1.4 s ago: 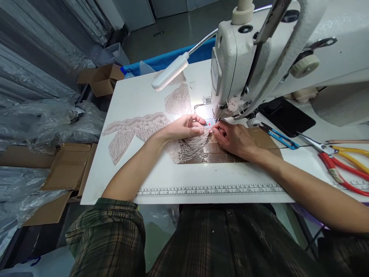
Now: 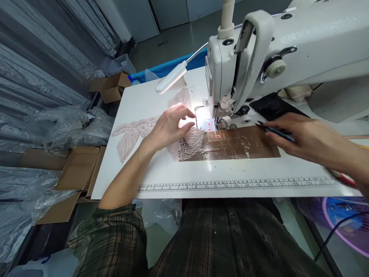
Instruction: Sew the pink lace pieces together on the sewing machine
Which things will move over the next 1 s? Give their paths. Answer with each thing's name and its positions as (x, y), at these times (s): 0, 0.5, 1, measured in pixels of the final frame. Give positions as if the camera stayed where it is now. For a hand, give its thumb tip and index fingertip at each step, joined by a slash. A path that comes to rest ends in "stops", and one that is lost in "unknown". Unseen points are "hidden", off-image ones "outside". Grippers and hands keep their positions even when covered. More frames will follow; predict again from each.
pink lace piece: (190, 143) (185, 135) (186, 137)
blue thread snips: (278, 133) (259, 138) (226, 134)
left hand: (195, 127)/(194, 124) (201, 142)/(198, 144) (207, 149)/(207, 151)
right hand: (266, 136)/(259, 130) (260, 138)/(262, 145) (227, 138)/(224, 129)

